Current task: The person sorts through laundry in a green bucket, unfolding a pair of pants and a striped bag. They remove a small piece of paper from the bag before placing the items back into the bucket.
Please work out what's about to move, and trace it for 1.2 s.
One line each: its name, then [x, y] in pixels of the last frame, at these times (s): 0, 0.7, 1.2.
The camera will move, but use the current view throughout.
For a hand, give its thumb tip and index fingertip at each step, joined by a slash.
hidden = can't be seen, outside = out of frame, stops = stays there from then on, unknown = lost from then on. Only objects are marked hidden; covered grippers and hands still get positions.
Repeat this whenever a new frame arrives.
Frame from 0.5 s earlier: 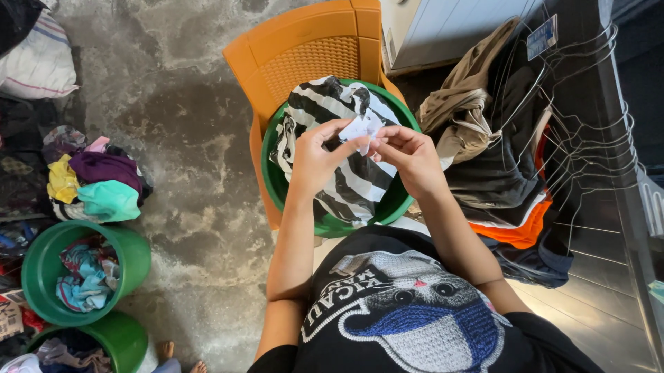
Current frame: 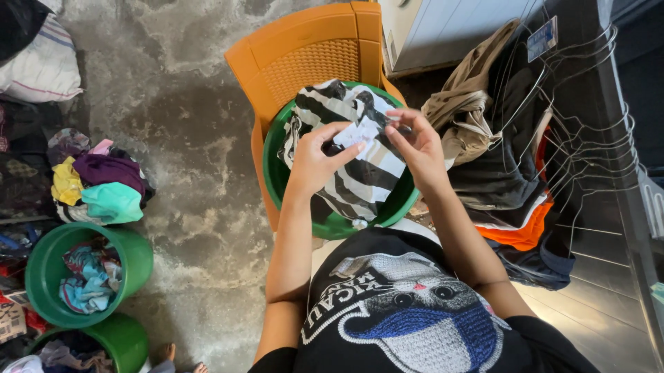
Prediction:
black and white striped bag: [342, 155] [333, 165] [337, 155]
small white piece of paper: [358, 135] [358, 130] [378, 138]
left hand: [362, 149]/[357, 133] [340, 157]/[332, 133] [345, 148]/[344, 136]
right hand: [388, 132]/[389, 113] [372, 138]/[372, 132] [393, 151]/[392, 137]

